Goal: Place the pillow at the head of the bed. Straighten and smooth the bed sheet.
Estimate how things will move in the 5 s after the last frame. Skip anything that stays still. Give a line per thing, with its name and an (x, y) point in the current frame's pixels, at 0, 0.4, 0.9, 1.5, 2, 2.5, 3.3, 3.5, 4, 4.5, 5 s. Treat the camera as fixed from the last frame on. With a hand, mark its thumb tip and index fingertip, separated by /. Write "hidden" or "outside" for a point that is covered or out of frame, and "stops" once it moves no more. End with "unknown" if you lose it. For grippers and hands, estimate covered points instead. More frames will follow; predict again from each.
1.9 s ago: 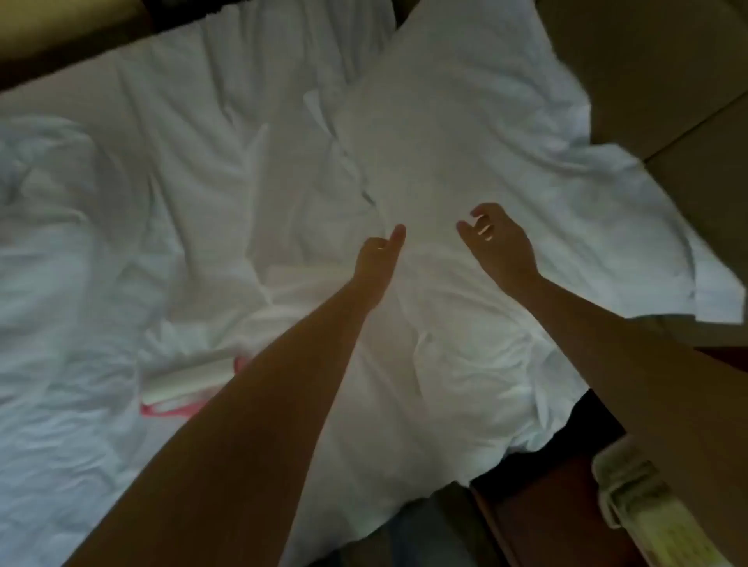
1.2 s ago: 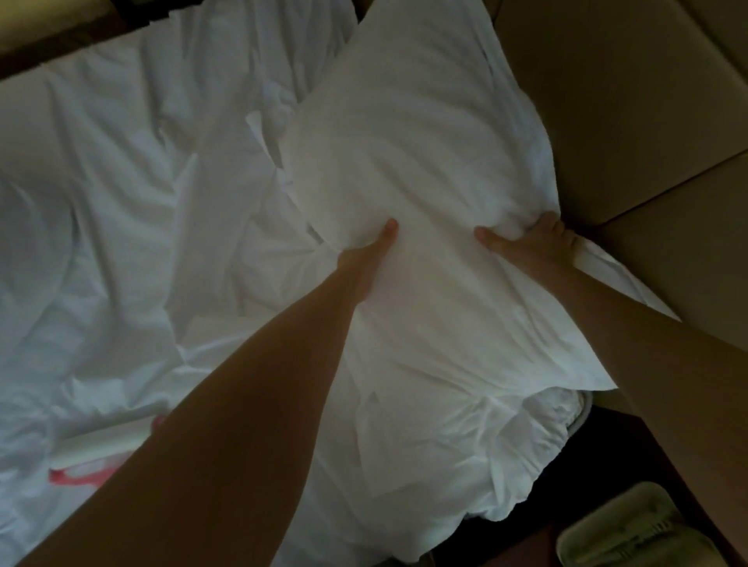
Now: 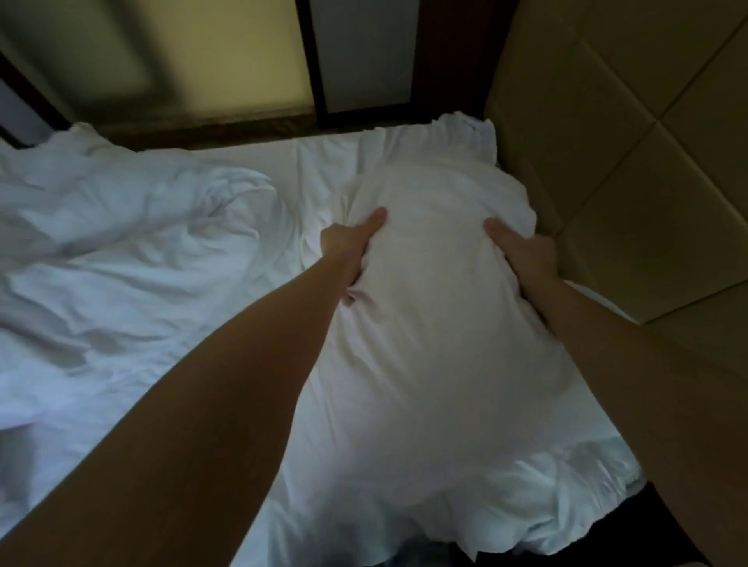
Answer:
white pillow: (438, 316) (250, 307) (8, 350) (97, 372) (168, 444) (168, 444) (168, 444) (168, 444) (168, 444) hidden hidden
white bed sheet: (310, 193) (310, 193) (310, 193) (310, 193) (310, 193) (310, 193) (310, 193) (310, 193) (490, 335) (533, 328) (506, 326)
left hand: (391, 203)/(351, 229) (104, 183)/(93, 221) outside outside (17, 304)/(31, 344) (250, 284)/(256, 313) (462, 351)/(451, 355) (465, 352)/(448, 337) (504, 353)/(476, 323) (552, 345)/(531, 356) (568, 368)/(560, 377)
right hand: (484, 217)/(509, 225) (248, 201)/(289, 213) outside/(48, 274) (41, 352)/(113, 358) (97, 310)/(94, 333) (298, 295)/(297, 308) (487, 374)/(497, 369) (502, 382)/(544, 375) (583, 399)/(583, 411) (597, 402)/(629, 414) (587, 394)/(595, 407)

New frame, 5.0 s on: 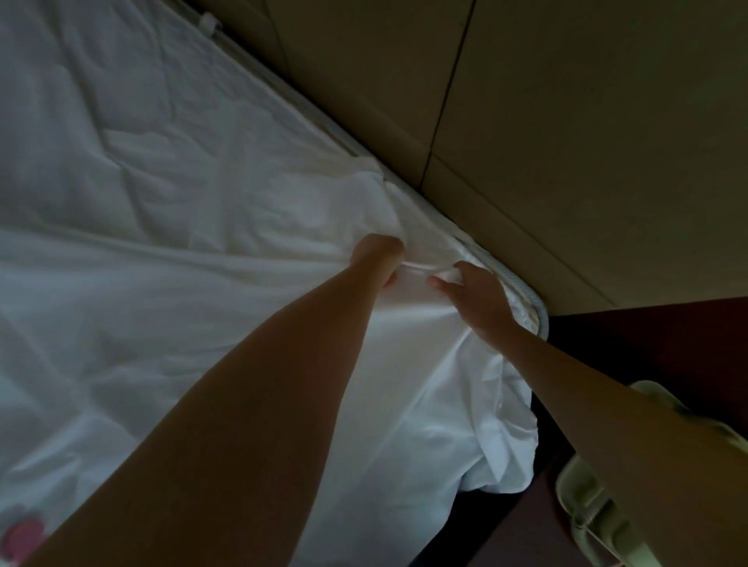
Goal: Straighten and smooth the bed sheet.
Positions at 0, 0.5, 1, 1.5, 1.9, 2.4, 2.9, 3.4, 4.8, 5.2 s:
white bed sheet: (199, 286) (225, 269) (189, 221) (182, 209) (155, 227) (259, 259) (257, 258) (255, 262) (97, 134) (118, 136)
left hand: (394, 248)/(395, 265) (479, 239)/(473, 246) (327, 157)/(316, 187) (350, 131)/(343, 149) (340, 171)/(352, 182) (236, 83)/(234, 63) (243, 102)/(250, 106) (243, 107)/(250, 105) (249, 19)/(257, 42) outside
right hand: (426, 276)/(443, 290) (484, 266)/(525, 254) (391, 206)/(416, 164) (452, 163)/(456, 196) (397, 162)/(417, 160) (313, 100)/(313, 106) (296, 121)/(314, 125) (290, 123)/(307, 112) outside/(280, 26) (235, 66)/(228, 26)

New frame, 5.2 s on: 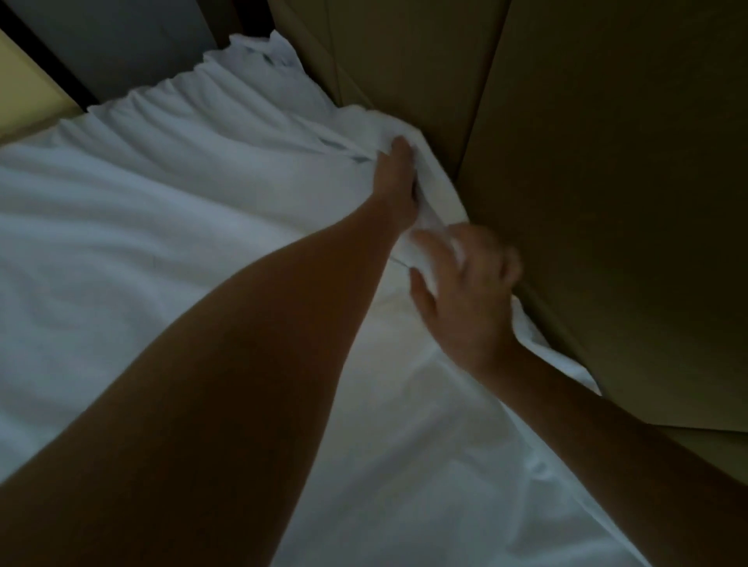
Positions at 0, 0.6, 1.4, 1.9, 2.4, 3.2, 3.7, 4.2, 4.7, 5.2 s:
white bed sheet: (234, 234) (342, 371) (348, 360) (351, 359) (354, 370) (349, 343) (300, 331) (287, 323) (303, 308) (291, 292)
left hand: (406, 140)/(410, 152) (433, 263)/(437, 233) (423, 233)/(419, 206) (414, 222)/(405, 204) (422, 223)/(414, 215) (417, 210)/(420, 217) (314, 186)/(309, 191) (348, 180)/(349, 172) (354, 137)/(352, 128) (317, 167)/(308, 140)
right hand: (417, 262)/(427, 225) (428, 279)/(432, 293) (410, 279)/(431, 244) (408, 280)/(426, 242) (407, 275)/(425, 248) (395, 240)/(413, 254) (376, 233)/(385, 250) (406, 208)/(411, 220) (399, 214)/(404, 227) (385, 213)/(396, 219)

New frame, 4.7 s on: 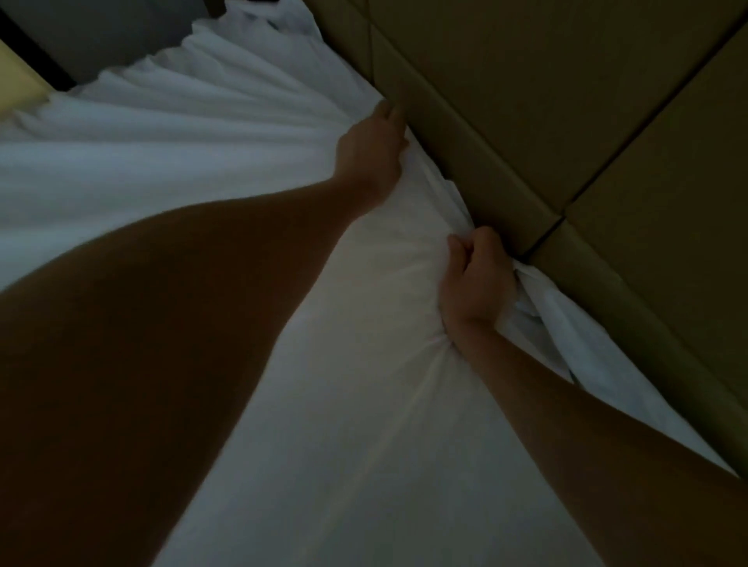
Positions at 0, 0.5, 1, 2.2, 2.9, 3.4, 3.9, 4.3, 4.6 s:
white bed sheet: (327, 362) (311, 340) (320, 348) (299, 306) (328, 233) (283, 230) (304, 223) (279, 208) (305, 189)
left hand: (395, 129)/(391, 117) (342, 170)/(329, 134) (345, 170)/(333, 131) (347, 124)/(352, 102) (330, 31)/(337, 31) (282, 15)/(290, 19) (300, 52)/(284, 39) (294, 34)/(290, 37) (296, 4)/(295, 5)
right hand: (456, 236)/(461, 252) (437, 234)/(449, 241) (379, 220)/(384, 188) (378, 197)/(392, 169) (340, 132)/(353, 128) (326, 108)/(347, 125) (315, 111)/(327, 95) (306, 110)/(319, 90) (296, 91)/(309, 82)

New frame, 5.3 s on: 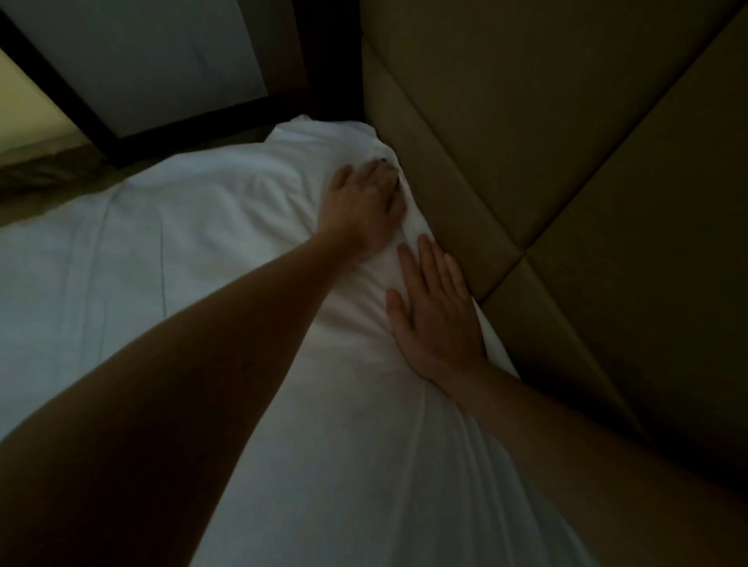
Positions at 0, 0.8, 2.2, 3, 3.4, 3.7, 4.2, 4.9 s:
white bed sheet: (321, 386) (326, 402) (327, 374) (324, 450) (359, 467) (258, 439) (270, 544) outside
left hand: (399, 190)/(395, 171) (409, 188)/(394, 178) (404, 187)/(388, 172) (431, 283)/(426, 260) (455, 291)/(434, 263) (495, 391)/(495, 346) (574, 559)/(557, 448) outside
right hand: (389, 285)/(404, 247) (390, 286)/(407, 245) (390, 287)/(402, 239) (434, 347)/(442, 330) (426, 337)/(450, 297) (470, 470)/(492, 450) outside/(531, 537) outside

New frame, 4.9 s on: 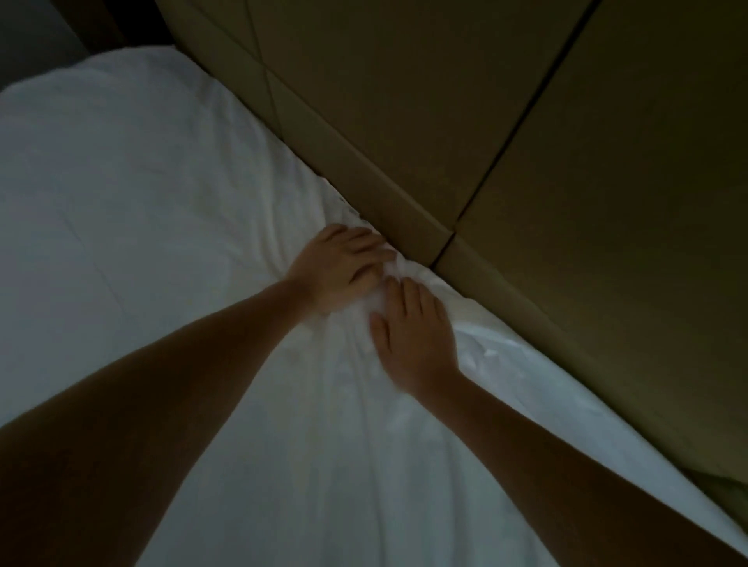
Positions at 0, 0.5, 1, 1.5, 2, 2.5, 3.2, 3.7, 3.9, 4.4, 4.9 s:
white bed sheet: (269, 386) (305, 438) (335, 448) (388, 486) (394, 477) (427, 520) outside outside outside outside (529, 561)
left hand: (377, 266)/(384, 256) (405, 316)/(411, 287) (455, 307)/(439, 298) (480, 354)/(461, 322) (484, 337)/(462, 331) (554, 414)/(550, 389) (581, 449)/(569, 439) (630, 496)/(619, 466) outside/(643, 499) (713, 566)/(661, 517) outside
right hand: (374, 312)/(393, 296) (441, 369)/(448, 345) (457, 339)/(459, 316) (522, 421)/(510, 368) (505, 416)/(501, 385) (557, 462)/(539, 419) (696, 527)/(680, 516) outside/(715, 566) outside/(714, 550) outside outside

